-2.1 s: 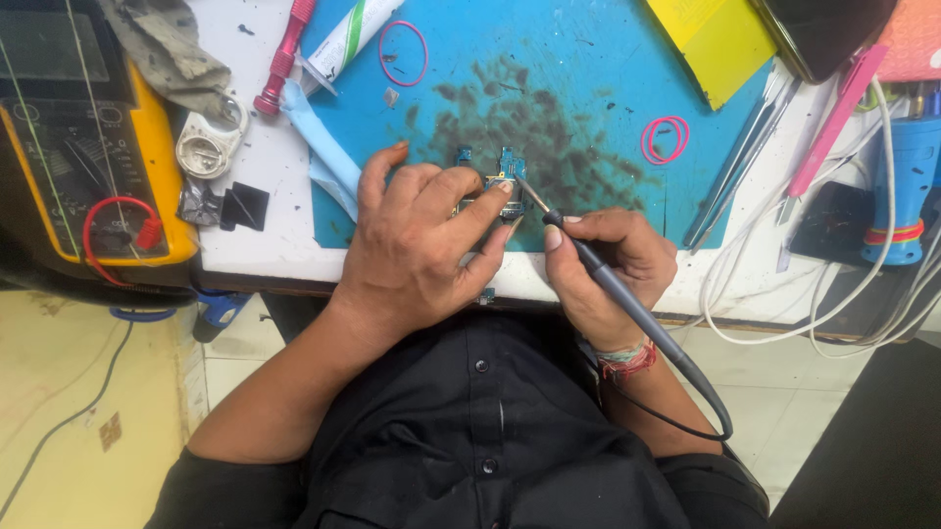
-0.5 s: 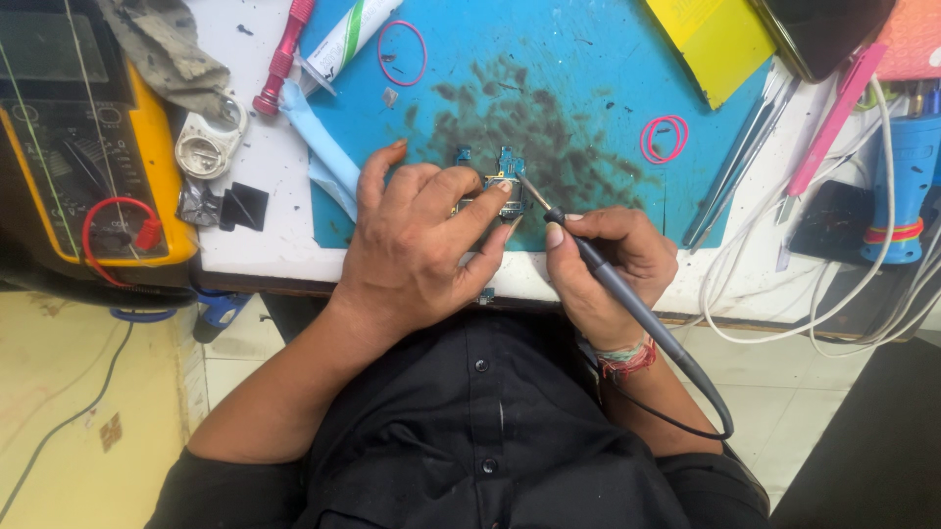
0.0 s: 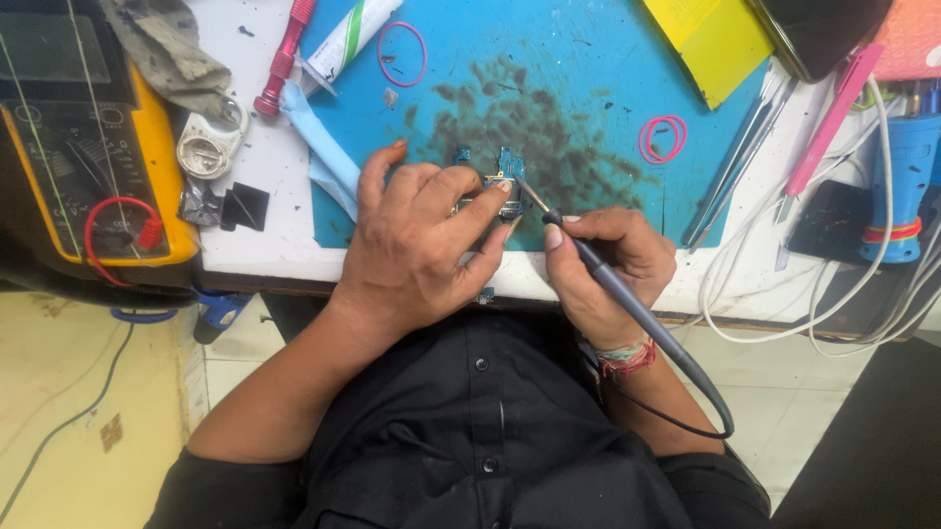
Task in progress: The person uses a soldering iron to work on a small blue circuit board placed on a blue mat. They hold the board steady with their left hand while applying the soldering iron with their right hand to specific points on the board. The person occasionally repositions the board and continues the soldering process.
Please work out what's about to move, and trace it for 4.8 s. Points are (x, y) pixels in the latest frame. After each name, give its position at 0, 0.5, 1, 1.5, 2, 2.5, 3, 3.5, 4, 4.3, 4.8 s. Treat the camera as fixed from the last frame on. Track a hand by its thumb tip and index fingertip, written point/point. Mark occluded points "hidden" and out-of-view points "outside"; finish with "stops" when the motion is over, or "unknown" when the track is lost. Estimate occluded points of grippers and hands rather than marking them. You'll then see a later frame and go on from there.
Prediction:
grey soldering iron: (615, 288) (630, 279) (664, 281) (660, 284) (625, 287) (589, 315) stops
small blue circuit board: (503, 191) (502, 190) (512, 162) (529, 191) (521, 161) stops
light blue cleaning cloth: (324, 150) (324, 150) (344, 156) (367, 122) stops
left hand: (505, 232)/(504, 188) (506, 230)/(491, 181) (506, 253)/(542, 207) (505, 259)/(517, 188) (484, 236)/(475, 194) (485, 238)/(476, 211) stops
right hand: (558, 229)/(578, 225) (584, 222)/(604, 214) (638, 224)/(659, 213) (633, 228)/(655, 214) (577, 233)/(596, 227) (536, 259)/(556, 255) (529, 251)/(547, 250) stops

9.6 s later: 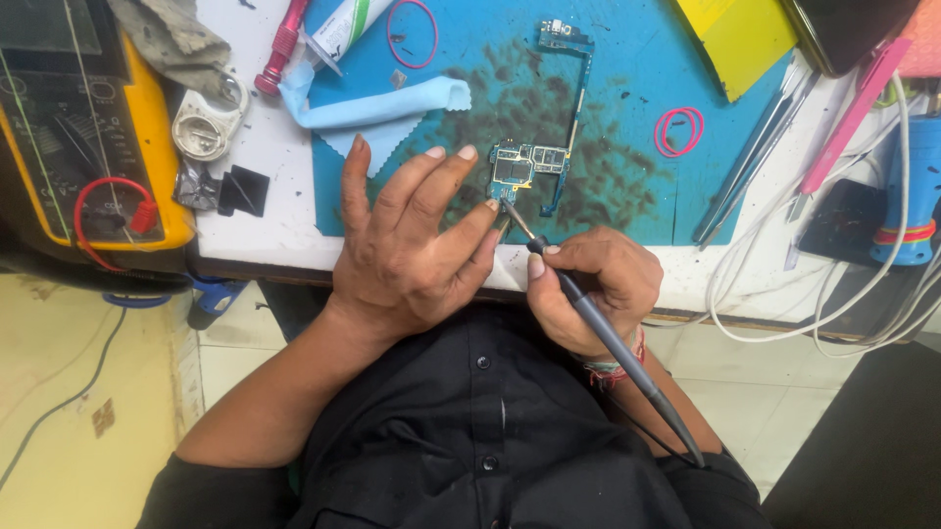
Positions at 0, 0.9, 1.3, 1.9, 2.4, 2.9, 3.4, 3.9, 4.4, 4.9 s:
grey soldering iron: (594, 320) (605, 297) (589, 326) stops
right hand: (539, 254)/(556, 253) (543, 245)/(575, 229) (528, 254)/(551, 249) stops

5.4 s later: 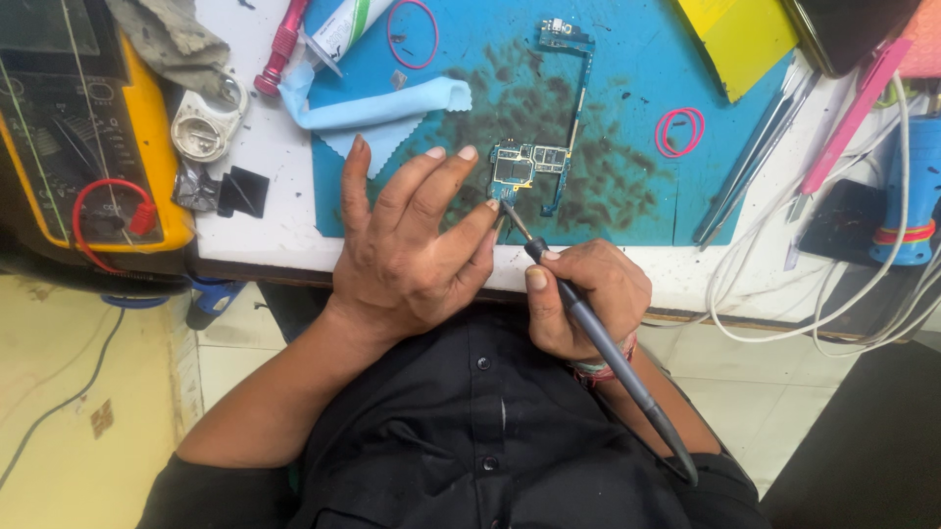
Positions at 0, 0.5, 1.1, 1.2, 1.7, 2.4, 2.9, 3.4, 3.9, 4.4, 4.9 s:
grey soldering iron: (590, 325) (590, 325) (590, 325) (591, 324) (590, 324) (589, 325) (590, 325) (590, 322) (591, 321) (609, 320) (699, 272)
right hand: (529, 252)/(550, 249) (530, 252)/(550, 251) (530, 252)/(550, 252) (531, 252)/(551, 252) (531, 254)/(551, 251) (530, 254)/(550, 251) (528, 251)/(549, 248) (527, 248)/(549, 247) (535, 255)/(553, 254) (555, 262)/(572, 252) (650, 207)/(667, 194)

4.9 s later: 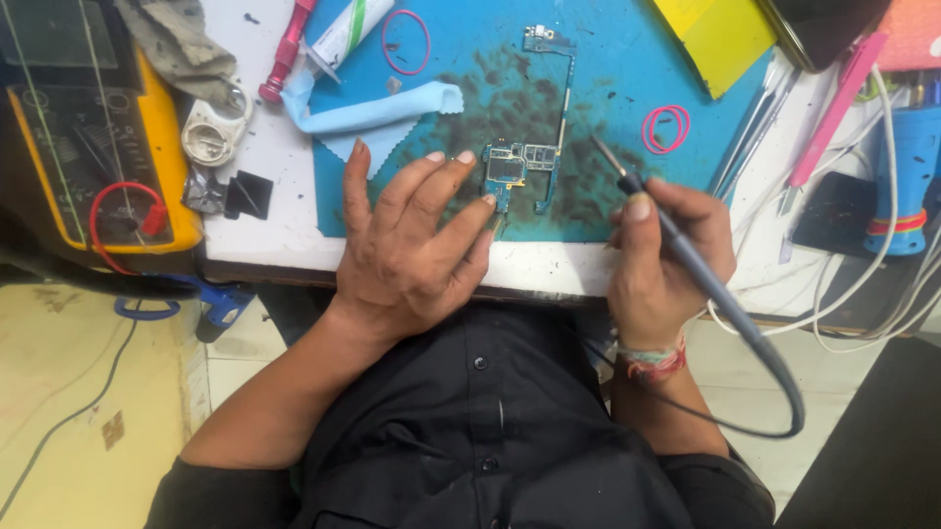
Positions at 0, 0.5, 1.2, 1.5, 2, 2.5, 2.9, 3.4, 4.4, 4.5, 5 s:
grey soldering iron: (691, 262) (680, 307) (603, 302) (599, 299) (596, 300) stops
left hand: (489, 232)/(486, 201) (494, 225)/(491, 180) (493, 221)/(489, 198) stops
right hand: (640, 199)/(657, 187) (626, 234)/(629, 229) (544, 245)/(566, 239) (539, 242)/(560, 237) (538, 242)/(559, 237) (538, 245)/(557, 237) (539, 244)/(557, 238) (538, 242)/(554, 237) (536, 238)/(553, 231) (533, 235)/(550, 227) (531, 231)/(547, 222)

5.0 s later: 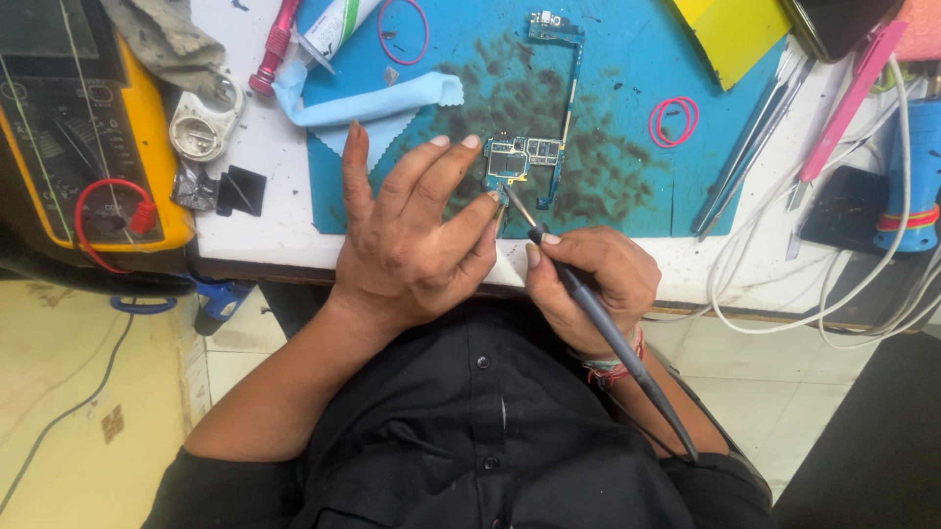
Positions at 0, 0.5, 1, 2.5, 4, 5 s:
grey soldering iron: (593, 307) (594, 305) (601, 302) (721, 313) (645, 314) (646, 298)
small white cup of tea: hidden hidden hidden (335, 45) hidden outside
left hand: (490, 222)/(487, 204) (490, 224)/(488, 203) (489, 223)/(487, 200) (374, 110)/(312, 36) (536, 508)/(541, 504) outside
right hand: (530, 238)/(547, 230) (538, 246)/(553, 238) (549, 242)/(570, 232) (639, 245)/(645, 243) (609, 256)/(617, 251) (602, 235)/(615, 234)

